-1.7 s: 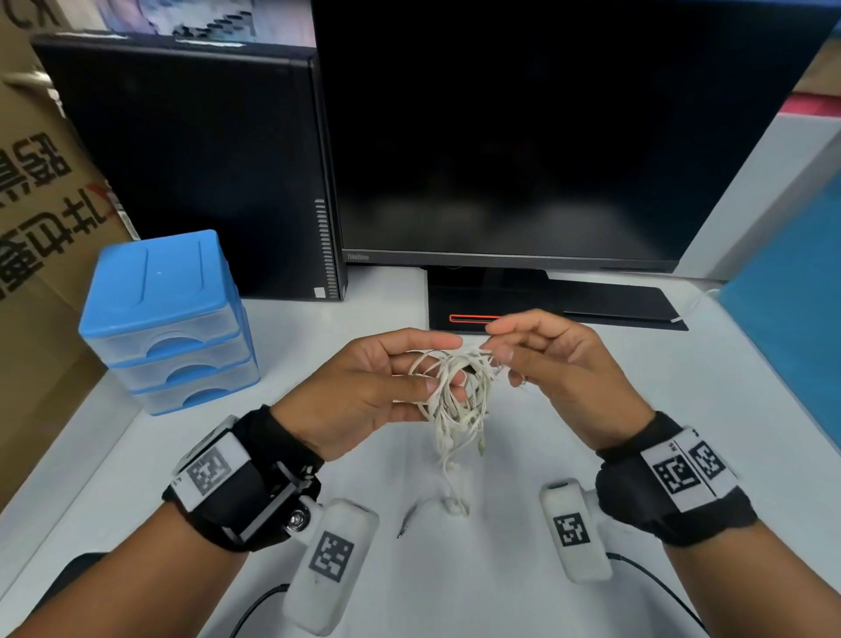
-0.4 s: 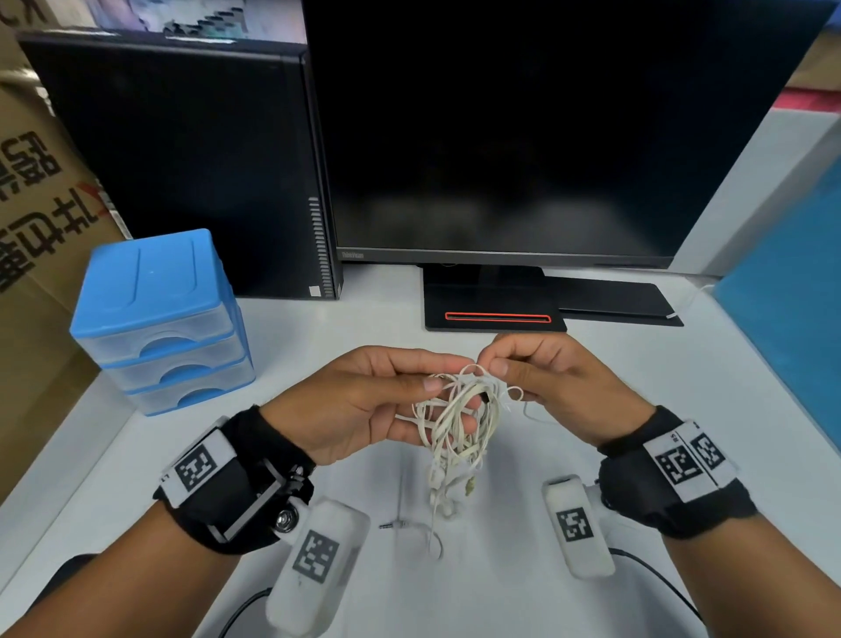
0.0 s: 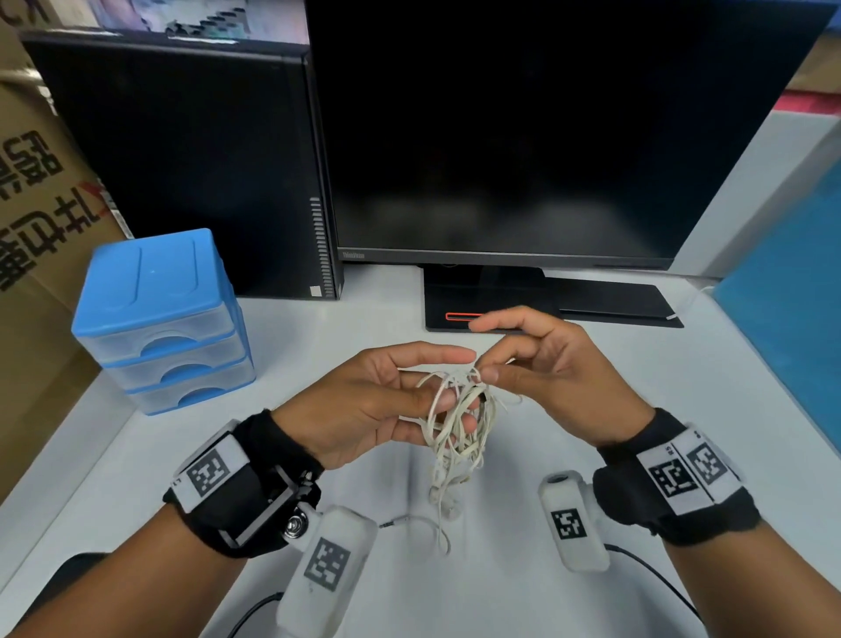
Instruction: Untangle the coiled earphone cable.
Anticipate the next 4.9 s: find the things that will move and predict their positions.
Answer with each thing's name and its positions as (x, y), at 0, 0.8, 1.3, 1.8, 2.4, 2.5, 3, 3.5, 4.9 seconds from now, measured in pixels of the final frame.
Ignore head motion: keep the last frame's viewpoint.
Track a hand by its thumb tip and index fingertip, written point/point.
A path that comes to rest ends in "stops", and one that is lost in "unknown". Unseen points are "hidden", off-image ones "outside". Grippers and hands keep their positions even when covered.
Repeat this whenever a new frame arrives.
tangled bunch of white earphones: (457, 421) (424, 387) (412, 359) (396, 351) (348, 342) (341, 330) (400, 364) (362, 345) (476, 356)
left hand: (452, 401)/(478, 359) (453, 394)/(446, 362) (401, 358)/(388, 344) (380, 337)/(382, 328) (330, 322)/(337, 314) (324, 313)/(332, 307) (383, 334)/(392, 323) (346, 320)/(352, 304) (404, 308)/(398, 281)
right hand: (486, 369)/(474, 327) (461, 371)/(456, 380) (574, 278)/(566, 320) (641, 285)/(635, 284) (691, 319)/(676, 313) (673, 327)/(665, 317) (472, 358)/(479, 331) (576, 309)/(575, 332) (482, 199)/(492, 219)

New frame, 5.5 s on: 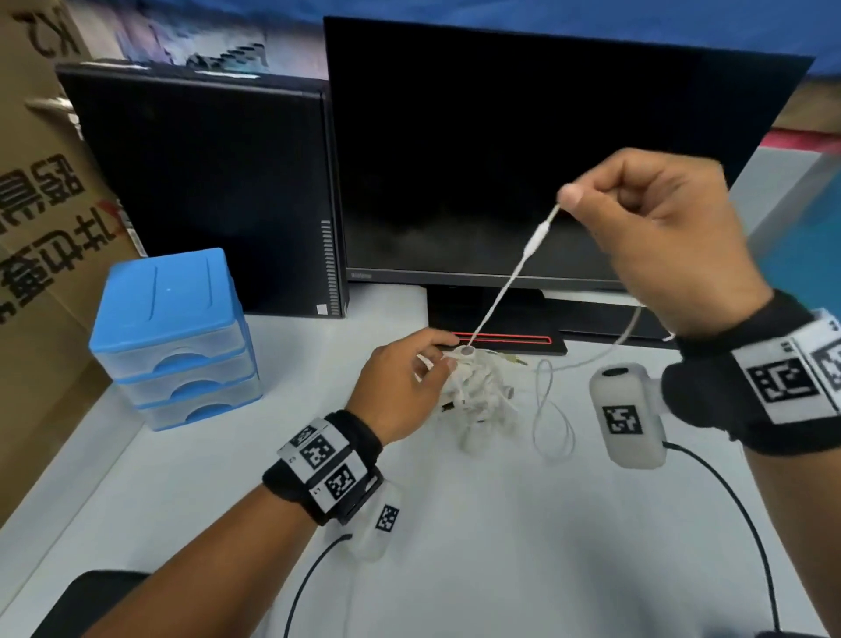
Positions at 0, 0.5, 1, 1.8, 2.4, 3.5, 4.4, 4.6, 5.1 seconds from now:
tangled bunch of white earphones: (478, 385) (434, 432) (416, 415) (460, 420) (477, 444) (458, 445) (425, 417) (426, 421) (448, 427)
left hand: (453, 359)/(462, 347) (447, 354)/(455, 378) (405, 330)/(422, 343) (454, 414)/(450, 378) (470, 406)/(468, 388) (472, 416)/(461, 401) (429, 364)/(434, 368) (461, 412)/(456, 386) (460, 381)/(455, 394)
right hand: (562, 182)/(565, 206) (486, 407)/(455, 360) (436, 412)/(442, 437) (488, 356)/(484, 396) (485, 364)/(480, 403) (494, 355)/(482, 380) (495, 359)/(494, 374) (500, 355)/(496, 370) (538, 331)/(533, 352)

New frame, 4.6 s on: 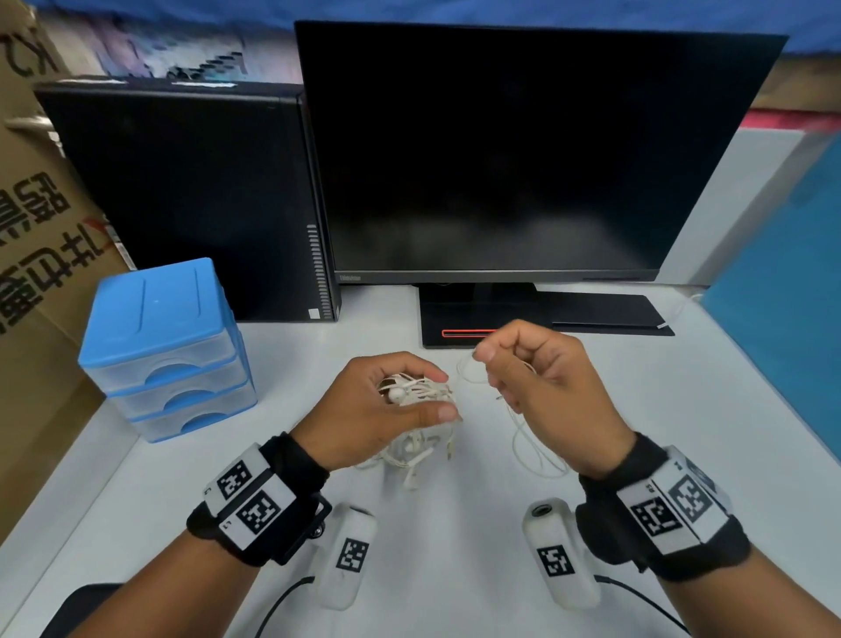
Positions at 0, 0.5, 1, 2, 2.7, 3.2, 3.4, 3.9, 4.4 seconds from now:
tangled bunch of white earphones: (415, 418) (437, 424) (428, 433) (445, 446) (450, 446) (445, 437) (446, 451) (438, 448) (446, 429)
white earphone cable: (528, 434) (536, 431) (532, 426) (538, 455) (541, 436) (543, 427) (537, 422) (531, 441) (532, 443)
left hand: (449, 408)/(444, 382) (444, 377)/(442, 390) (424, 393)/(434, 401) (436, 365)/(442, 371) (406, 358)/(439, 401) (431, 371)/(451, 377) (447, 375)/(446, 385) (446, 372)/(439, 369) (454, 380)/(441, 386)
right hand: (485, 349)/(482, 364) (524, 323)/(520, 344) (502, 329)/(501, 347) (449, 391)/(448, 376) (491, 342)/(480, 354) (537, 306)/(534, 326) (527, 320)/(525, 332) (458, 382)/(461, 396) (462, 368)/(467, 383)

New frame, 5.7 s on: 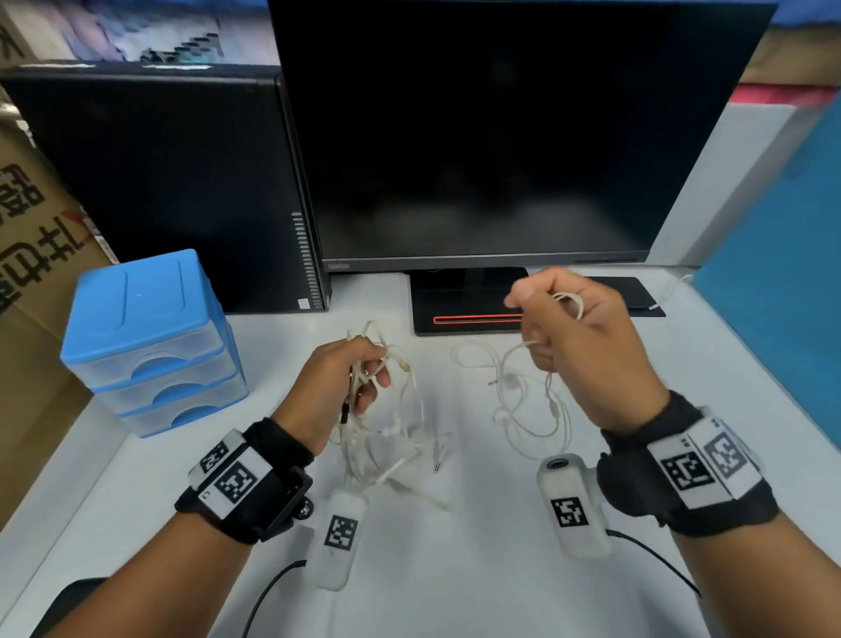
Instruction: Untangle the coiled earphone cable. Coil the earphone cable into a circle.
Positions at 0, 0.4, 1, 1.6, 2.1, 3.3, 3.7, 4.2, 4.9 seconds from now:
tangled bunch of white earphones: (384, 424) (394, 442) stops
white earphone cable: (528, 395) (533, 389) (544, 415) (536, 402) (484, 372) (456, 385) (438, 362) (433, 350) (408, 342)
left hand: (382, 349)/(369, 371) (421, 364)/(413, 327) (485, 366)/(481, 368) (488, 350)/(495, 331) (446, 353)/(452, 382) (427, 320)/(450, 325) (425, 345)/(442, 340) (420, 335)/(448, 327) (395, 315)/(413, 297)
right hand: (520, 289)/(514, 312) (500, 299)/(512, 310) (576, 349)/(577, 344) (542, 351)/(543, 351) (473, 325)/(466, 324) (450, 352)/(438, 370) (449, 368)/(438, 390) (454, 371)/(450, 394) (446, 437)/(468, 458)

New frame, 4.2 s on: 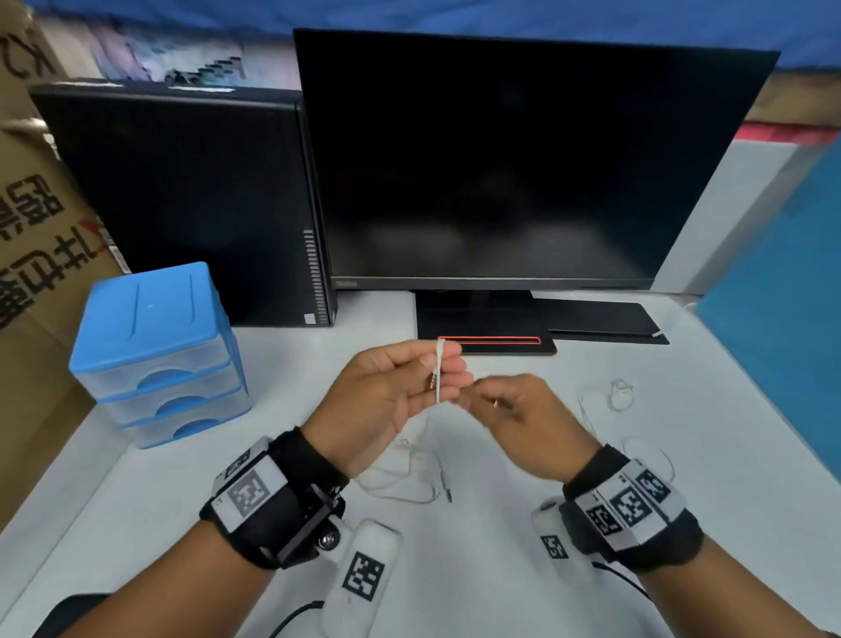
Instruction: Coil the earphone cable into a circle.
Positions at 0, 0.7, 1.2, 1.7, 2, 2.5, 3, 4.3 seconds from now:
white earphone cable: (440, 374) (416, 365) (473, 399) (453, 423) (408, 385) (460, 397) (422, 383) (434, 379)
left hand: (428, 358)/(456, 351) (404, 337)/(423, 320) (457, 392)/(493, 394) (463, 398)/(484, 419) (404, 334)/(428, 339) (456, 375)/(486, 395) (412, 353)/(434, 371) (417, 363)/(438, 391)
right hand: (460, 394)/(455, 418) (450, 461)/(472, 484) (495, 351)/(478, 354) (476, 371)/(460, 377) (418, 463)/(424, 485) (483, 359)/(469, 368) (461, 394)/(442, 422) (463, 373)/(443, 399)

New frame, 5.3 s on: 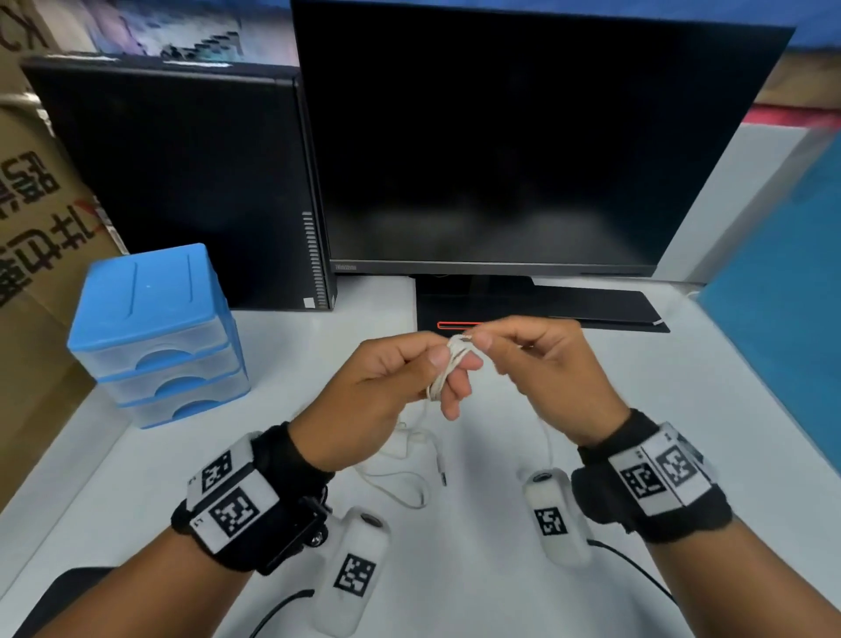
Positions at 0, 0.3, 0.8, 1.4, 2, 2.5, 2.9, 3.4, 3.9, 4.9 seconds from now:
white earphone cable: (449, 363) (409, 328) (452, 360) (417, 343) (458, 373) (436, 377) (443, 375) (443, 356) (447, 362) (452, 355)
left hand: (438, 350)/(474, 365) (399, 306)/(432, 298) (435, 352)/(456, 387) (405, 328)/(436, 322) (463, 401)/(480, 415) (439, 369)/(464, 385) (444, 385)/(469, 393) (447, 366)/(460, 379) (459, 377)/(440, 349) (446, 365)/(448, 346)
right hand: (481, 337)/(467, 339) (440, 380)/(422, 393) (483, 336)/(465, 356) (421, 407)/(419, 418) (448, 377)/(448, 361) (454, 381)/(441, 379) (457, 400)/(458, 383) (452, 376)/(460, 370) (460, 375)/(473, 374) (461, 363)/(461, 366)

